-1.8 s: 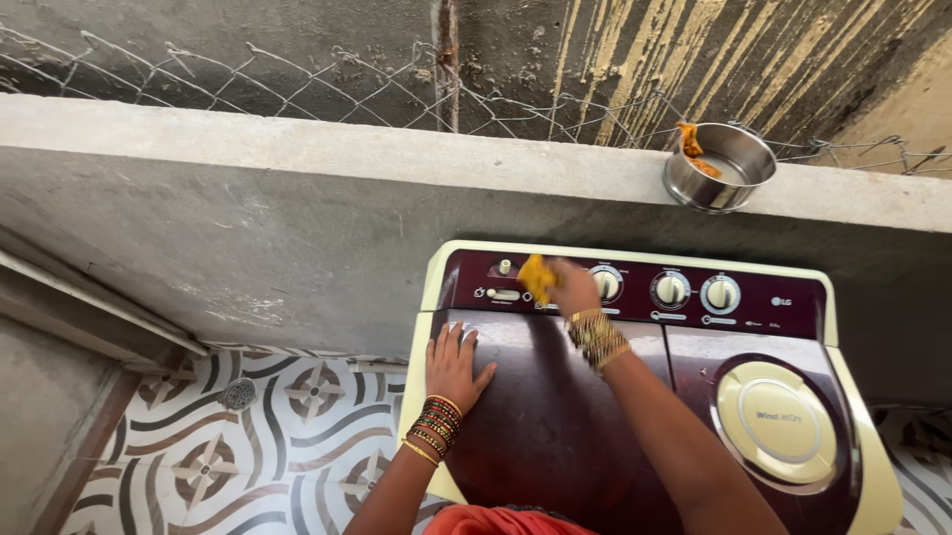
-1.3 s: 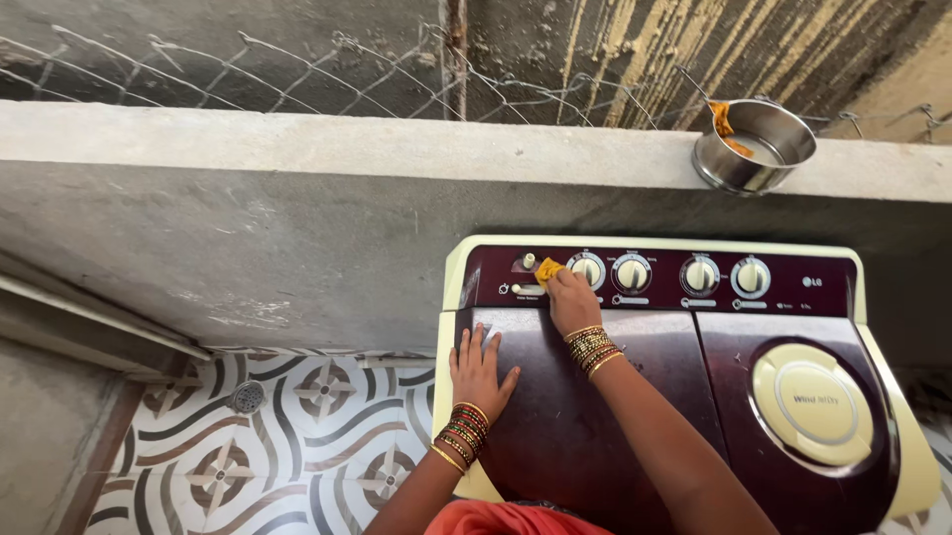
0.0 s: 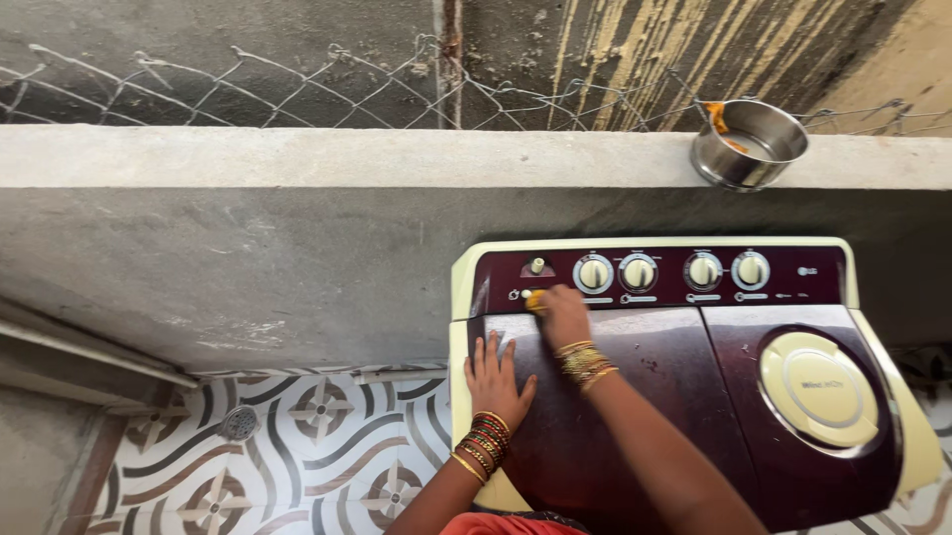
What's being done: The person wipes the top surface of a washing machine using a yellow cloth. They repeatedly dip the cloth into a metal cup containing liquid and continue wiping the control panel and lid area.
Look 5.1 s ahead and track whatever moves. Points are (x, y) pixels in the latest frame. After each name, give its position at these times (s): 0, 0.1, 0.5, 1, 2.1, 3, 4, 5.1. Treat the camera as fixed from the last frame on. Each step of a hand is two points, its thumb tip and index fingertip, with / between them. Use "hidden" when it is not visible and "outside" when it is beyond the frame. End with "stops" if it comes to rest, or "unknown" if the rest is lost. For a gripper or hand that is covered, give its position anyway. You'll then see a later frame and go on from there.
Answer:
yellow cloth: (534, 302) (522, 305) (621, 305) (552, 304) (572, 301) (543, 269) (493, 262) (456, 310)
left hand: (532, 378)/(509, 340) (531, 378)/(508, 340) (533, 379)/(510, 343) (530, 381)/(508, 344) (536, 376)/(512, 340) (524, 376)/(501, 337) (500, 353)/(477, 320) (471, 337)/(448, 311)
right hand: (544, 304)/(542, 301) (530, 307)/(526, 304) (637, 306)/(629, 305) (563, 306)/(559, 307) (580, 303)/(576, 302) (557, 281)/(547, 277) (506, 264)/(498, 258) (463, 313)/(459, 309)

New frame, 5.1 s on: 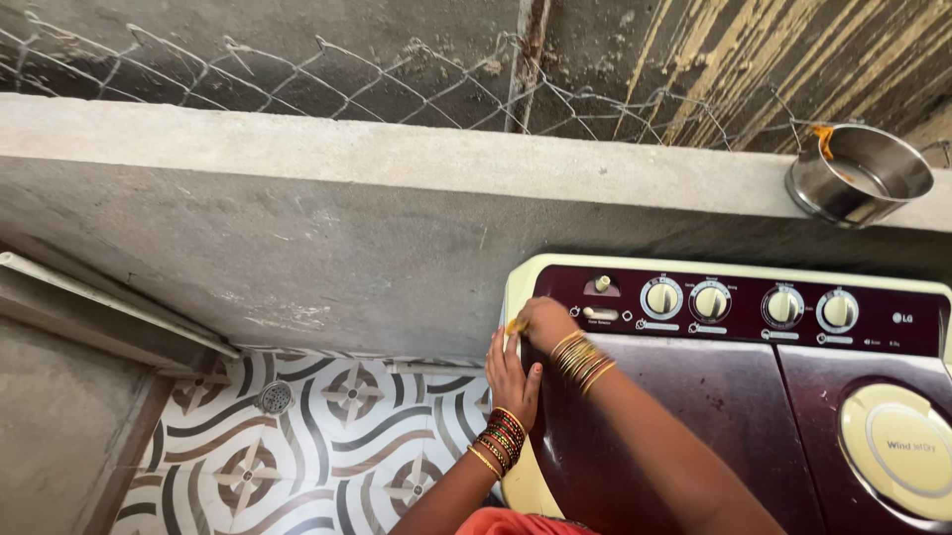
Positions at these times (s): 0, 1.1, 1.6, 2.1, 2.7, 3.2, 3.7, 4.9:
yellow cloth: (515, 325) (531, 251) (515, 289) (498, 326) (557, 329) (655, 331) (707, 366) (668, 437)
left hand: (538, 361)/(511, 329) (526, 358)/(504, 325) (526, 357)/(503, 325) (516, 360)/(494, 329) (547, 365)/(518, 335) (548, 372)/(529, 347) (548, 379)/(538, 354) (674, 434)/(666, 409)
right hand: (522, 329)/(518, 325) (538, 255)/(541, 253) (501, 278)/(507, 275) (506, 326)/(504, 321) (571, 334)/(557, 325) (674, 335)/(661, 327) (734, 358)/(712, 347) (703, 430)/(697, 405)

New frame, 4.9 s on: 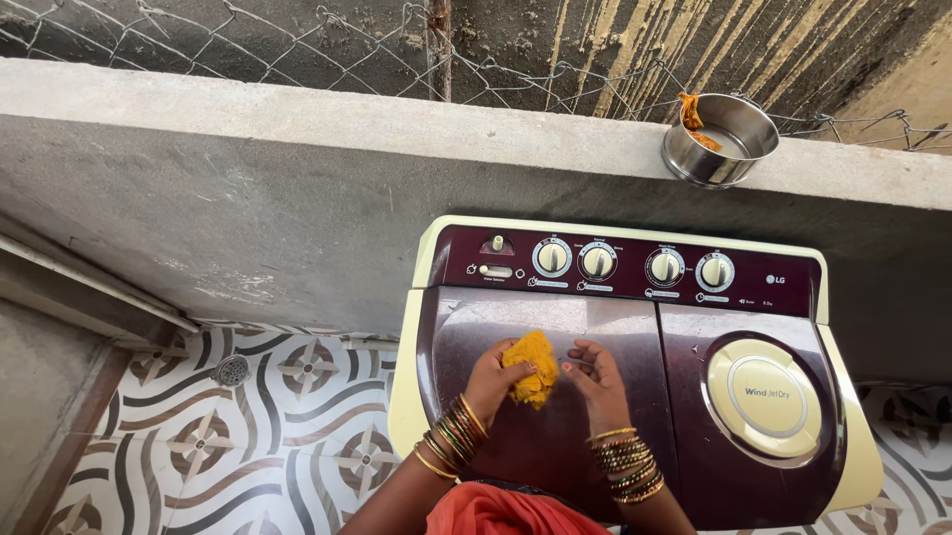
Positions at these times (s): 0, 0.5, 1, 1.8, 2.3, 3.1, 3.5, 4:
yellow cloth: (531, 369) (557, 295) (497, 272) (576, 289) (618, 288) (606, 288) (535, 245) (542, 256)
left hand: (534, 364)/(536, 345) (506, 349)/(485, 318) (504, 355)/(475, 315) (501, 361)/(473, 321) (522, 356)/(486, 321) (539, 359)/(509, 320) stops
right hand: (567, 366)/(570, 347) (566, 293)/(562, 283) (506, 289)/(503, 265) (595, 296)/(584, 289) (621, 300)/(622, 295) (613, 299)/(607, 292) (535, 265)/(536, 244) (546, 275)/(543, 262)

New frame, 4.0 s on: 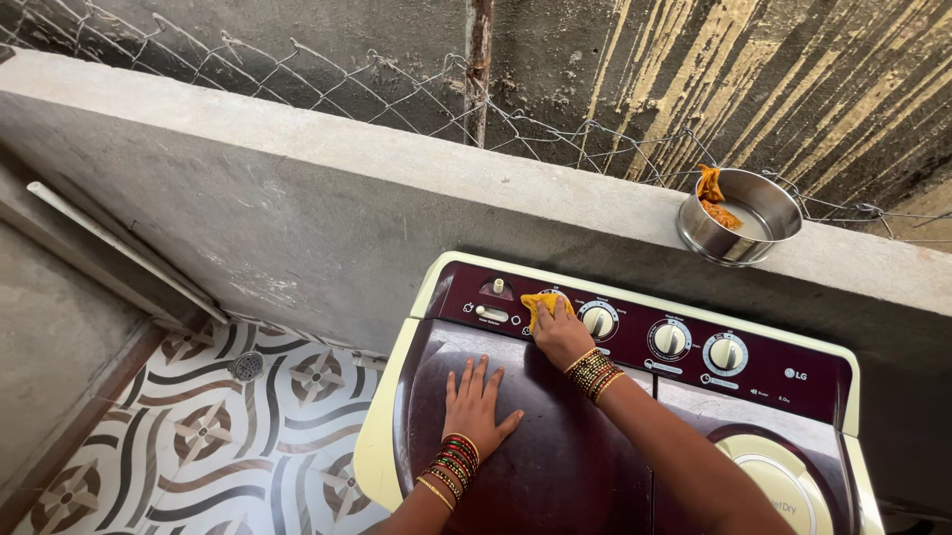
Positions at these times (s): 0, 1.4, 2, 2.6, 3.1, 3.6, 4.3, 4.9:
yellow cloth: (541, 308) (582, 309) (613, 318) (654, 330) (646, 351) (680, 340) (712, 352) (724, 386)
right hand: (542, 328)/(542, 314) (582, 327)/(586, 322) (613, 327)/(614, 301) (655, 335)/(665, 321) (651, 358)/(659, 339) (683, 352)/(679, 327) (705, 361)/(719, 342) (726, 387)/(736, 382)

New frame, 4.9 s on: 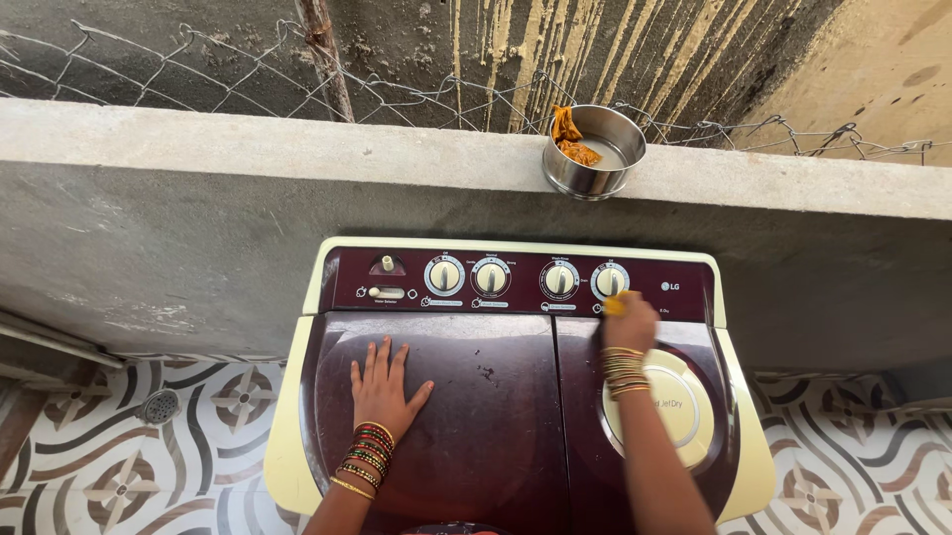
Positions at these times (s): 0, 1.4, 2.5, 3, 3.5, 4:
yellow cloth: (614, 306) (632, 256) (471, 353) (417, 375) (437, 349) (437, 349)
left hand: (430, 383)/(401, 344) (430, 379)/(401, 340) (428, 387)/(400, 347) (401, 382)/(385, 355) (433, 321)/(422, 301) (584, 184)/(555, 112)
right hand: (616, 307)/(623, 300) (638, 274)/(634, 256) (477, 351)/(475, 332) (449, 353)/(461, 338) (605, 172)/(606, 168) (562, 150)/(559, 130)

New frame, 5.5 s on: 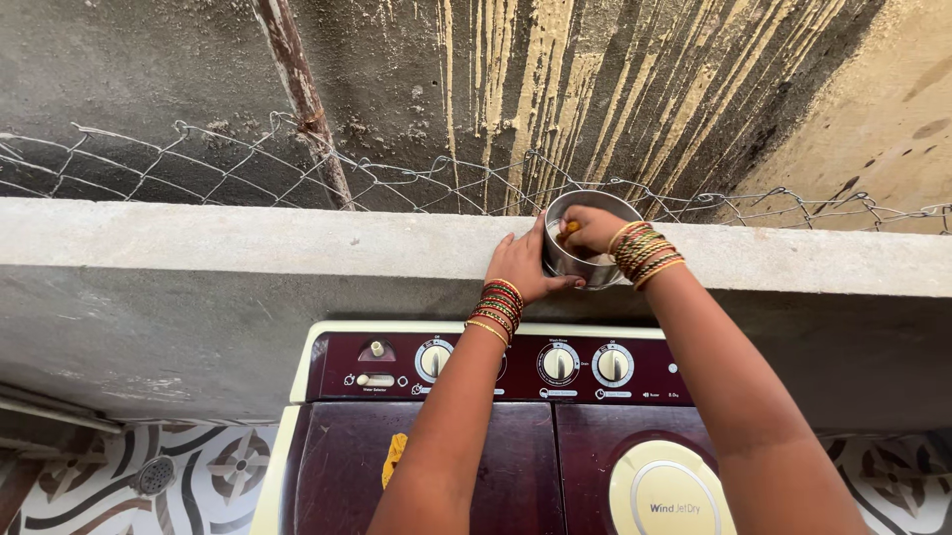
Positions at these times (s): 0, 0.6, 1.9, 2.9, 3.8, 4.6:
damp orange-yellow cloth: (571, 232) hidden outside outside outside outside
left hand: (585, 289)/(538, 208) (586, 287)/(537, 208) (566, 350)/(535, 293) outside outside outside
right hand: (564, 243)/(557, 232) (570, 196)/(577, 209) outside outside outside outside

